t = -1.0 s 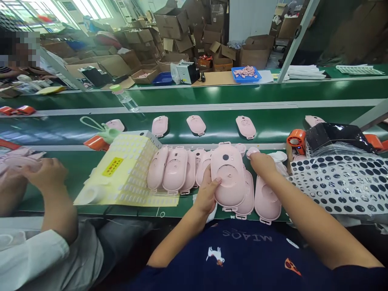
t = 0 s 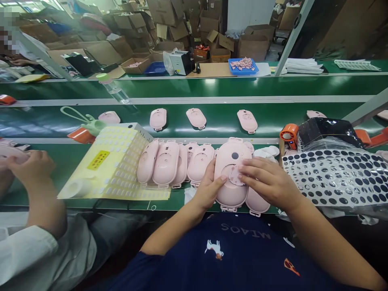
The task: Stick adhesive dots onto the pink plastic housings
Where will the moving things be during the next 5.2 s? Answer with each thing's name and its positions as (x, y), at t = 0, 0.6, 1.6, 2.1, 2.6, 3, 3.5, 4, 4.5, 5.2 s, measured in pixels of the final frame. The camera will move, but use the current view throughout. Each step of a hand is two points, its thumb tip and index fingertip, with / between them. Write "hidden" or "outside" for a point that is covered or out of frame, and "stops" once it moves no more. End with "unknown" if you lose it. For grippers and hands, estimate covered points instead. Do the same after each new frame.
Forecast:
pink oval plastic housing: (232, 172) (238, 173) (234, 115) (262, 120) stops
pink oval plastic housing: (196, 118) (196, 118) (196, 118) (223, 118) (223, 112) (220, 105) (247, 163) (281, 180) stops
small round pink disc: (237, 174) (239, 176) (225, 122) (229, 120) hidden hidden hidden hidden hidden hidden
black adhesive dot: hidden hidden hidden hidden hidden hidden hidden (310, 193) (287, 183) (286, 182)
sheet of black adhesive dots: (336, 178) (336, 178) (336, 178) (336, 178) (336, 178) (336, 178) (330, 184) (337, 180) stops
left hand: (225, 175)/(221, 156) (235, 180)/(227, 157) (226, 115)/(222, 110) (227, 112)/(222, 110) (222, 106)/(217, 106) (213, 115)/(204, 106) (242, 175)/(232, 159) (264, 190)/(254, 166) (260, 194)/(262, 172) (256, 193)/(266, 176)
right hand: (250, 179)/(237, 180) (242, 179)/(236, 175) (270, 193)/(266, 196) (360, 207)/(345, 202) (348, 187)/(348, 190) (343, 180)/(348, 185) (359, 197)/(366, 203) (320, 198)/(321, 201) (289, 187)/(291, 189) (285, 182)/(289, 176)

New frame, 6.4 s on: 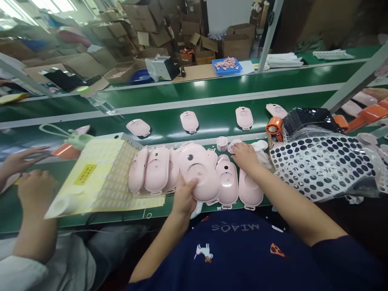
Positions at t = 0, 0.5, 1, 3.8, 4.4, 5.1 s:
pink oval plastic housing: (199, 172) (211, 175) (216, 171) (249, 118) stops
pink oval plastic housing: (189, 121) (189, 121) (189, 121) (209, 115) (203, 144) (252, 172)
small round pink disc: (234, 146) (229, 146) (221, 174) hidden hidden hidden
black adhesive dot: (190, 157) (212, 157) (220, 157) hidden hidden hidden
sheet of black adhesive dots: (321, 167) (321, 167) (321, 167) (305, 172) (317, 175) (320, 171)
left hand: (196, 176)/(188, 163) (208, 177)/(204, 160) (217, 179)/(208, 158) (205, 106)/(203, 108) (191, 143)/(197, 132) (248, 185)/(242, 165)
right hand: (234, 155)/(232, 153) (234, 148)/(229, 147) (225, 183)/(222, 177) (340, 166)/(337, 167) (352, 163)/(355, 166) (263, 175)/(267, 175)

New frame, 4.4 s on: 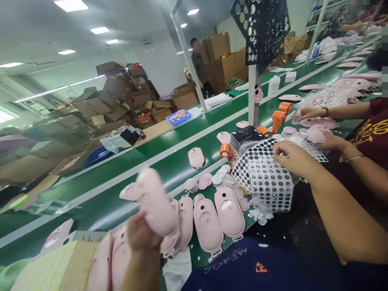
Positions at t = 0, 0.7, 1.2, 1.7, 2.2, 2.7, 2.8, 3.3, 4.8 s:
pink oval plastic housing: (156, 202) (199, 207) (200, 205) (199, 209) (142, 239) (166, 237) (166, 236) (170, 227) (169, 223)
black adhesive dot: hidden (205, 203) (207, 201) (209, 204) (128, 228) (164, 213) (166, 212) (167, 208) (168, 207)
left hand: (147, 206)/(154, 190) (210, 218)/(201, 201) (211, 218)/(199, 199) (210, 222)/(202, 201) (141, 240)/(135, 231) (160, 237)/(164, 217) (162, 236)/(166, 216) (164, 229)/(165, 212) (166, 226)/(165, 213)
right hand: (273, 158)/(275, 159) (208, 205)/(214, 202) (207, 203)/(214, 199) (206, 205)/(207, 185) (211, 189)/(210, 185) (200, 180)/(202, 182) (196, 181)/(199, 183) (210, 191)/(209, 191) (205, 188)/(203, 190)

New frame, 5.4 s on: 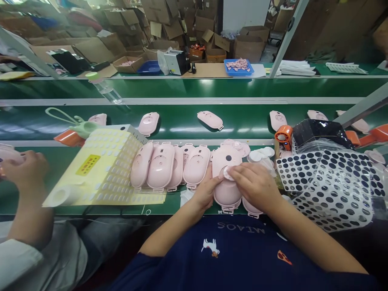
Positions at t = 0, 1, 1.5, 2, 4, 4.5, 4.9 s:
pink oval plastic housing: (227, 175) (229, 179) (235, 182) (235, 184) (235, 125) stops
pink oval plastic housing: (210, 120) (210, 120) (210, 120) (210, 120) (241, 102) (234, 144) (246, 188)
small round pink disc: (229, 172) (232, 180) (235, 182) (235, 185) hidden hidden hidden
black adhesive dot: (229, 158) (232, 162) (238, 164) (238, 166) hidden hidden hidden
sheet of black adhesive dots: (330, 186) (330, 186) (330, 186) (330, 186) (330, 190) (335, 199) (339, 194)
left hand: (224, 174)/(221, 158) (230, 183)/(224, 162) (240, 192)/(229, 166) (239, 191)/(228, 167) (240, 100)/(237, 97) (222, 145)/(214, 132) (226, 177)/(219, 158)
right hand: (237, 178)/(228, 171) (230, 182)/(234, 179) (240, 183)/(235, 179) (241, 187)/(240, 187) (326, 169)/(327, 172) (343, 153)/(344, 156) (333, 157)/(338, 158)

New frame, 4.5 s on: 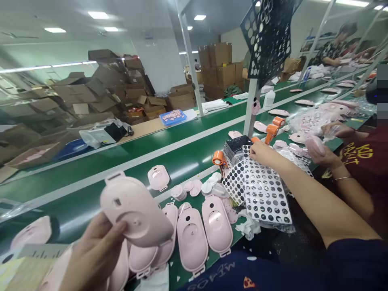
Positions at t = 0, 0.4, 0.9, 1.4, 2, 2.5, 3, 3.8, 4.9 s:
pink oval plastic housing: (136, 210) (166, 252) (166, 248) (155, 249) (156, 251) (150, 259) (97, 290) (132, 266) (153, 257)
small round pink disc: hidden hidden hidden hidden hidden hidden (190, 185) (168, 239) (175, 243)
black adhesive dot: hidden hidden (198, 220) (188, 225) (192, 227) (170, 227) (140, 230) (164, 216) (175, 218)
sheet of black adhesive dots: (266, 190) (266, 184) (265, 177) stops
left hand: (129, 216)/(126, 203) (155, 241)/(155, 218) (183, 232)/(175, 210) (187, 243)/(175, 224) (184, 252)/(174, 227) (171, 255)/(171, 238) (142, 257)/(150, 232) (150, 243)/(167, 217) (157, 249)/(174, 218)
right hand: (251, 155)/(252, 157) (248, 160)/(252, 159) (197, 226)/(206, 221) (185, 235)/(196, 227) (185, 233)/(190, 205) (175, 216)/(181, 198) (194, 191)/(193, 194) (176, 244)/(170, 238) (177, 243)/(178, 241)

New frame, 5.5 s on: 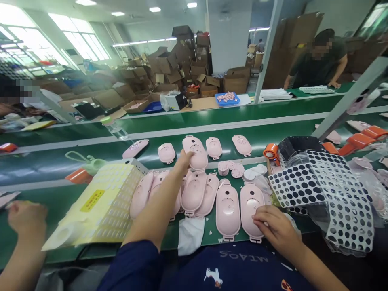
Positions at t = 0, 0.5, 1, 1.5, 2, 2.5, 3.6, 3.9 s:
pink oval plastic housing: (195, 153) (231, 153) stops
pink oval plastic housing: (213, 147) (213, 147) (213, 147) (217, 150) (196, 143) (233, 190) (240, 192) (239, 192)
sheet of black adhesive dots: (343, 198) (343, 198) (340, 208) (348, 209) (355, 210) (369, 200) stops
left hand: (195, 152)/(193, 151) (214, 145)/(209, 143) (214, 148)/(210, 149) (223, 147)/(220, 148) (201, 139)/(202, 142) (234, 195)/(229, 179) (243, 214)/(236, 192) (240, 216)/(235, 196)
right hand: (259, 219)/(254, 222) (345, 225)/(333, 220) (342, 163)/(334, 164) (322, 166)/(324, 165) (330, 165)/(327, 165) (326, 165)/(325, 169) (258, 195)/(264, 196) (255, 195)/(261, 185)

